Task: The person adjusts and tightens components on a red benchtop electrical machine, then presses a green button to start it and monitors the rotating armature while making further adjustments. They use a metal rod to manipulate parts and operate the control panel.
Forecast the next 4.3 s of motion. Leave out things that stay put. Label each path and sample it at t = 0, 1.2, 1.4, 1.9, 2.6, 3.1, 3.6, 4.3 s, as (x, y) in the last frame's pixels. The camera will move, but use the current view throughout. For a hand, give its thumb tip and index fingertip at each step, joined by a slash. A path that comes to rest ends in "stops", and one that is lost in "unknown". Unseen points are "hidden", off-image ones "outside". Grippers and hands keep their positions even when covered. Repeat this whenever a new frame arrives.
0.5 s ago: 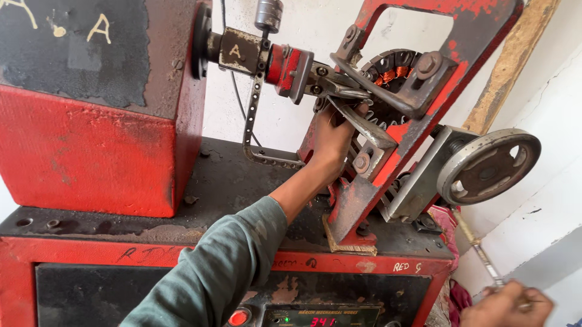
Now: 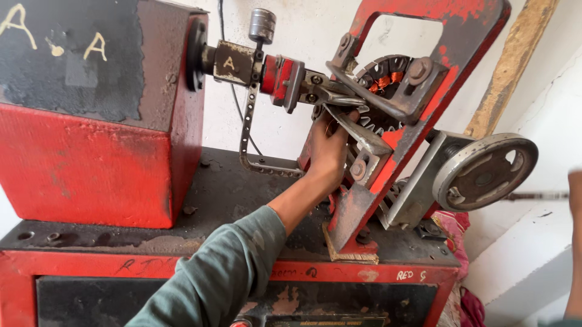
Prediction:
metal lever rod: (537, 196) (525, 220) (503, 258) (557, 178) (530, 170) (512, 164) (498, 171) (486, 170)
slotted armature with copper windings: (389, 94) (391, 90) (397, 92) (392, 93) (392, 91) (367, 93) stops
left hand: (354, 115)/(349, 115) (348, 109)/(345, 103) (352, 111)/(349, 106) (351, 111)/(344, 106) (345, 111)/(341, 105) (339, 113)/(334, 107) (331, 113)/(331, 115) (330, 110)/(329, 113)
right hand: (561, 179)/(572, 175) (547, 236)/(559, 233) (530, 296)/(543, 297) (559, 173)/(571, 167) (551, 133)/(536, 145) (546, 135)/(559, 134) (545, 134)/(556, 136) (535, 132)/(544, 135)

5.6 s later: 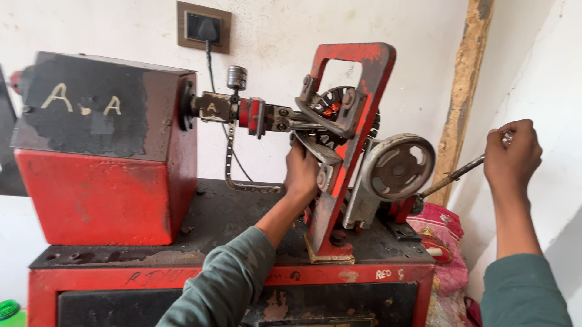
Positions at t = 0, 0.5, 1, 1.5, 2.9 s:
metal lever rod: (464, 170) (450, 166) (452, 165) (476, 194) (459, 174)
right hand: (496, 136)/(501, 136) (481, 123)/(487, 122) (481, 125)/(489, 122) (524, 181)/(528, 181) (487, 138)/(499, 139)

